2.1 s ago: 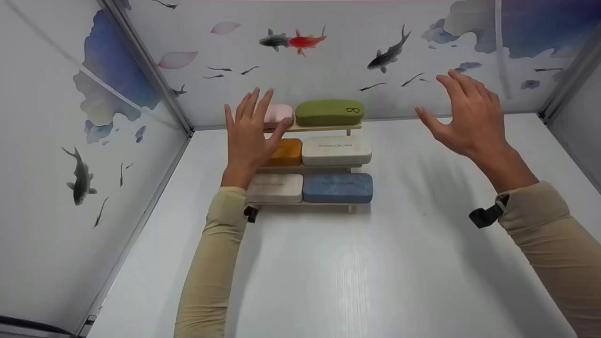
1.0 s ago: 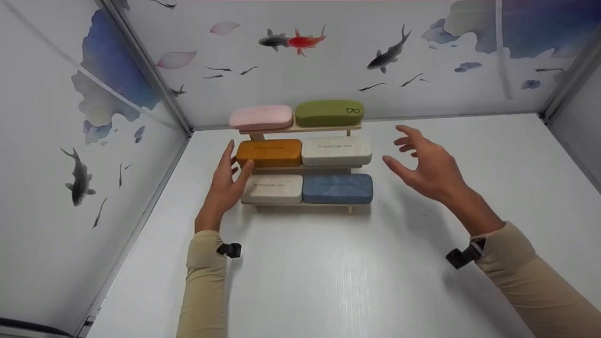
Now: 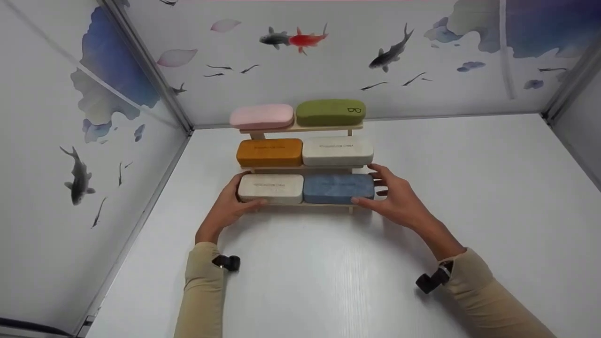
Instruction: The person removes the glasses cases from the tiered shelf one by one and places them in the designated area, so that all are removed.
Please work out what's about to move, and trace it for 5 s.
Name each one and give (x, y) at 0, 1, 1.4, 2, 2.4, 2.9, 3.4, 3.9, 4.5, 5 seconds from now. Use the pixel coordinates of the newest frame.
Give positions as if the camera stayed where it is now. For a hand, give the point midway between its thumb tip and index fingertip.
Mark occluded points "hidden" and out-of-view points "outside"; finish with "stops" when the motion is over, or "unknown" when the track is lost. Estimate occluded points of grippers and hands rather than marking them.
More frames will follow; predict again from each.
blue glasses case: (339, 188) (339, 187) (339, 187) (345, 187) (358, 187) (386, 181) (405, 175) (394, 172) (393, 164) (392, 160)
right hand: (363, 183) (361, 191) (360, 191) (368, 189) (382, 185) (409, 179) (427, 176) (416, 171) (416, 164) (414, 159)

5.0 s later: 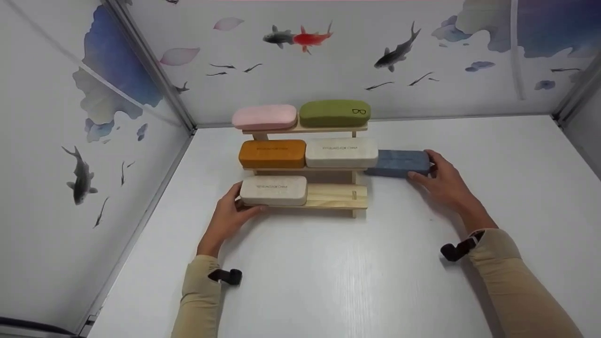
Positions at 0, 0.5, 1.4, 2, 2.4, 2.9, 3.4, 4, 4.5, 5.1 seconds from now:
right hand: (419, 162) (420, 156) (421, 154) (404, 143) (391, 142) (343, 177) (322, 194) (310, 193) (308, 195) (302, 198)

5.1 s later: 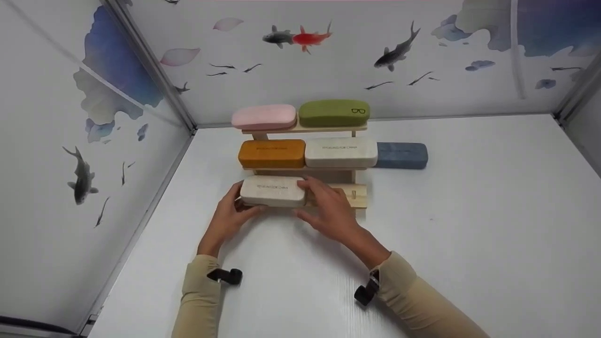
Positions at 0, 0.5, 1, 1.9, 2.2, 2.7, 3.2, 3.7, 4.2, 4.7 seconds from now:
beige glasses case: (273, 191) (273, 190) (277, 190) (289, 198) (299, 198) (311, 178) (346, 149) (375, 138) (405, 129) (427, 131)
right hand: (301, 198) (299, 191) (302, 189) (315, 198) (326, 197) (341, 179) (378, 152) (406, 142) (435, 134) (458, 136)

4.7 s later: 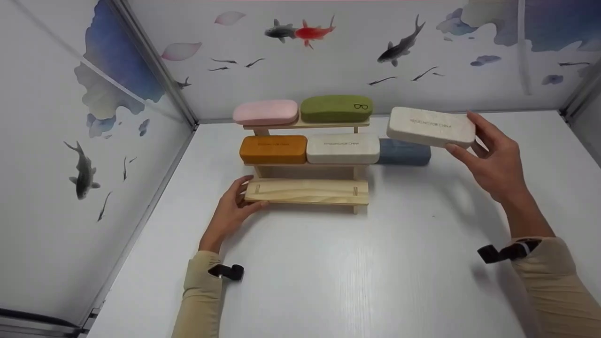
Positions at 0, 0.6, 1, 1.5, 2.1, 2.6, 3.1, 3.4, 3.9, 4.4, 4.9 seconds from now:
beige glasses case: (431, 127) (457, 139) (466, 145) (474, 150) (470, 156) (466, 152) stops
right hand: (462, 133) (486, 141) (496, 143) (501, 149) (495, 154) (492, 148) (492, 149) (491, 149) (466, 140) (428, 135) (392, 140)

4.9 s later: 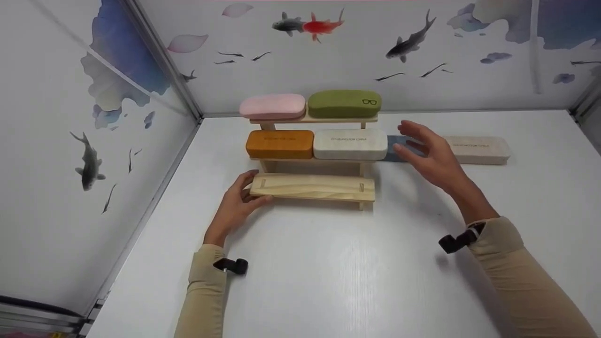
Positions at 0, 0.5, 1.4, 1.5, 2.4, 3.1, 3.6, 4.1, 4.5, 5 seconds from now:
off-white glasses case: (350, 145) (350, 145) (353, 144) (354, 144) (376, 148) (404, 148) (422, 151) (413, 161) (408, 166) (406, 170)
right hand: (400, 137) (379, 144) (384, 146) (384, 147) (405, 154) (435, 154) (454, 158) (441, 164) (434, 168) (432, 171)

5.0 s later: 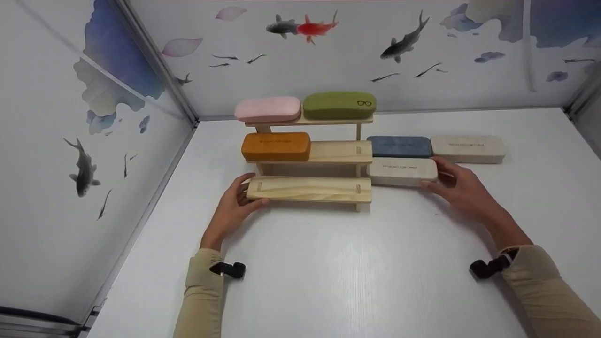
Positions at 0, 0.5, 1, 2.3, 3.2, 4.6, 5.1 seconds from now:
right hand: (428, 171) (428, 170) (428, 171) (427, 159) (370, 154) (316, 151) (305, 150)

